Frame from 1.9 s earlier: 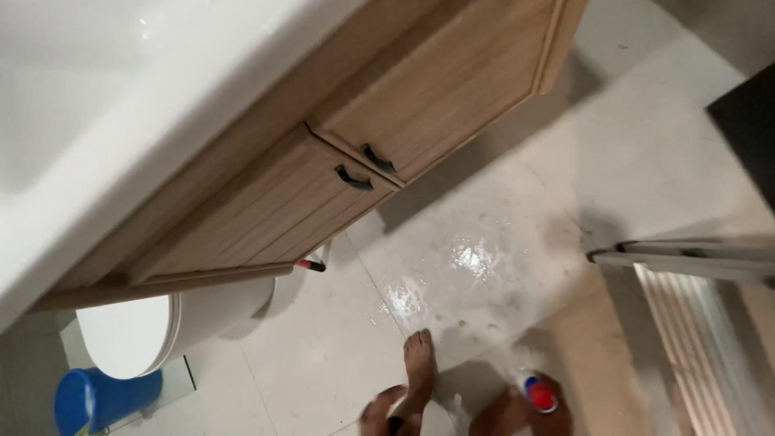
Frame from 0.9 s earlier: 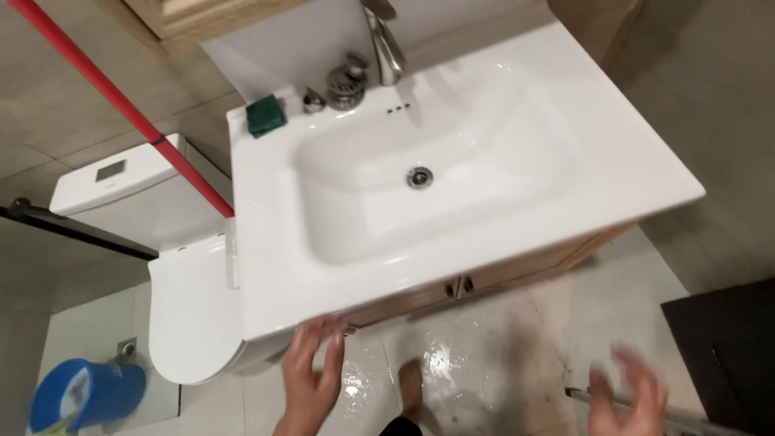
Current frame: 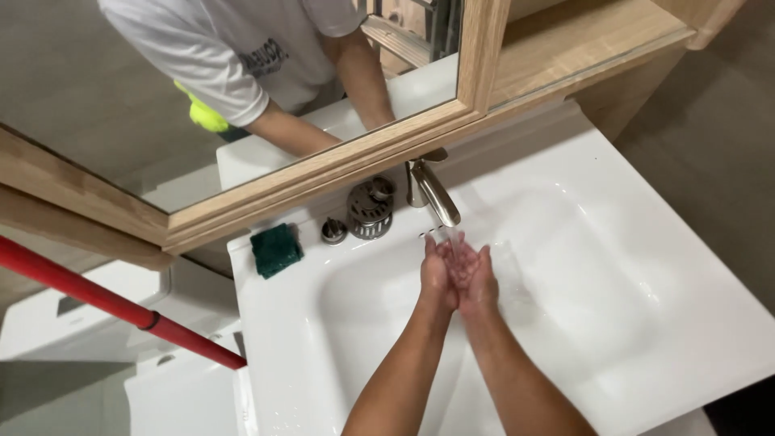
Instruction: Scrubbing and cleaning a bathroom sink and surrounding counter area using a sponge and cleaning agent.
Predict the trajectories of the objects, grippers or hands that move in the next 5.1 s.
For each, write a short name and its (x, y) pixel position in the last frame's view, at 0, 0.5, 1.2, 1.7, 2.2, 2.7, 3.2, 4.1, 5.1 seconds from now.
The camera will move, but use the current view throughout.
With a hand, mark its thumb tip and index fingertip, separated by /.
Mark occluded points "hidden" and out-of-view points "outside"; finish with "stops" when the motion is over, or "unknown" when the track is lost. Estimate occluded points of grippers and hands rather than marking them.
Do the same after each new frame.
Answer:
left hand: (428, 236)/(460, 236) (407, 164)/(398, 155) (432, 209)/(445, 195) (428, 198)/(449, 183) (407, 183)/(426, 182) (422, 156)/(412, 146) (423, 214)/(437, 203) (424, 246)/(454, 233) (417, 191)/(403, 186)
right hand: (487, 244)/(458, 240) (466, 171)/(452, 151) (402, 180)/(403, 184) (410, 159)/(414, 152) (425, 181)/(411, 186) (418, 188)/(441, 162) (453, 162)/(441, 156) (481, 242)/(450, 245) (446, 241)/(430, 242)

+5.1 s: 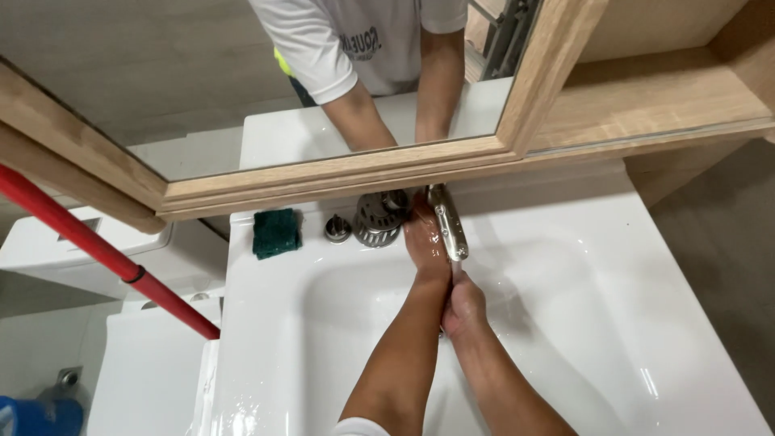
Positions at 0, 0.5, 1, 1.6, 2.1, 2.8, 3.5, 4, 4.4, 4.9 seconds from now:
left hand: (438, 211)/(424, 202) (437, 283)/(469, 290) (516, 222)/(521, 221) (424, 270)/(451, 269) (599, 294)/(589, 265) (660, 306)/(667, 274) outside outside/(237, 435) (439, 277)/(459, 268) (465, 272)/(482, 267)
right hand: (454, 268)/(438, 265) (486, 291)/(455, 293) (535, 243)/(520, 231) (475, 273)/(447, 277) (624, 295)/(595, 281) (663, 310)/(675, 280) outside (704, 431)/(718, 393) (495, 283)/(464, 276) (496, 285)/(479, 284)

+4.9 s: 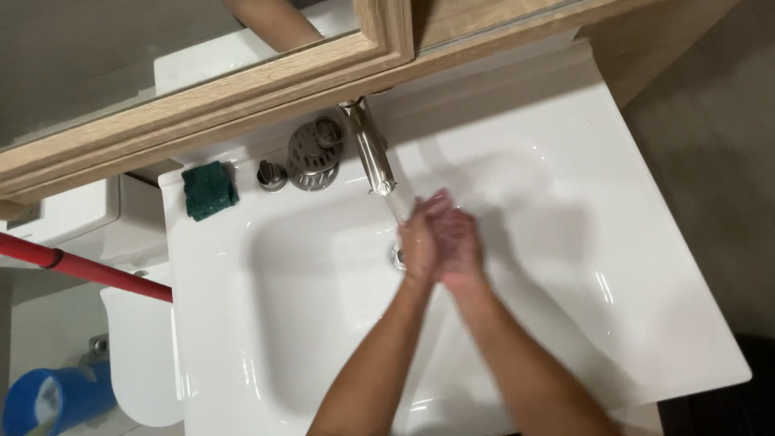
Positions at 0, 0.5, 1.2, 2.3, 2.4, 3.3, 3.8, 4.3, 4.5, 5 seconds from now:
left hand: (420, 198)/(442, 190) (565, 265)/(538, 224) (560, 263)/(541, 223) (407, 240)/(423, 240) (388, 227)/(404, 218) (382, 221)/(386, 220) (409, 240)/(400, 237) (397, 232)/(397, 230) (369, 217)/(398, 211) (365, 289)/(366, 265)
right hand: (458, 207)/(441, 208) (629, 273)/(626, 251) (623, 270)/(630, 253) (510, 283)/(512, 266) (438, 242)/(431, 234) (460, 212)/(455, 218) (426, 201)/(431, 205) (436, 205)/(441, 209) (406, 216)/(395, 217) (380, 298)/(370, 292)

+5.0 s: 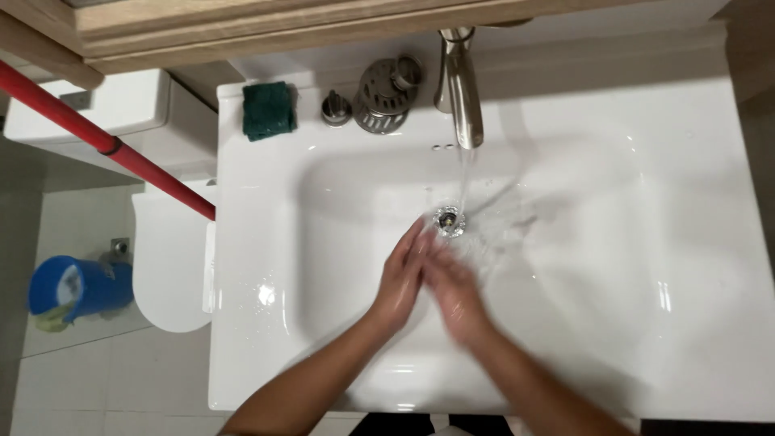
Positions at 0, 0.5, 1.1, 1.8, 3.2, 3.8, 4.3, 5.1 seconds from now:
left hand: (420, 244)/(421, 221) (599, 367)/(589, 324) (238, 327)/(223, 295) (414, 175)/(446, 160) (426, 193)/(468, 185) (335, 340)/(300, 317) (307, 240)/(260, 202) (429, 206)/(451, 213)
right hand: (429, 257)/(418, 249) (615, 354)/(609, 320) (294, 387)/(260, 367) (499, 177)/(462, 177) (508, 177)/(471, 187) (316, 330)/(304, 303) (266, 234)/(264, 191) (448, 221)/(431, 221)

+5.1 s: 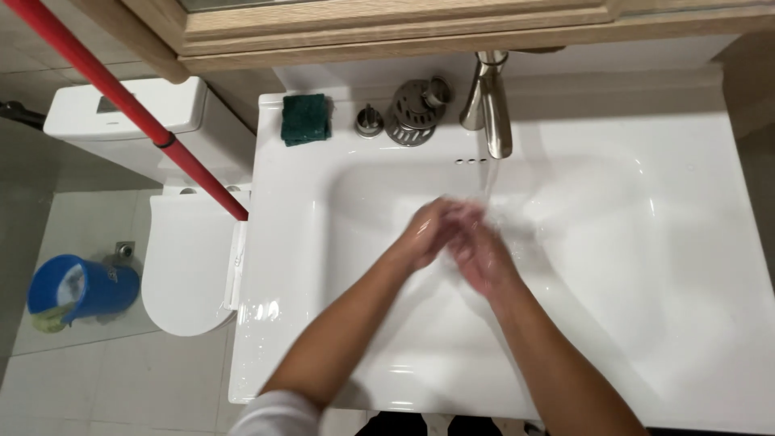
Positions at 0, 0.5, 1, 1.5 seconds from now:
left hand: (452, 199)/(472, 207) (350, 204)/(319, 173) (465, 181)/(466, 175) (448, 138)/(424, 101)
right hand: (471, 214)/(453, 214) (528, 216)/(515, 223) (519, 202)/(517, 202) (493, 250)/(492, 255)

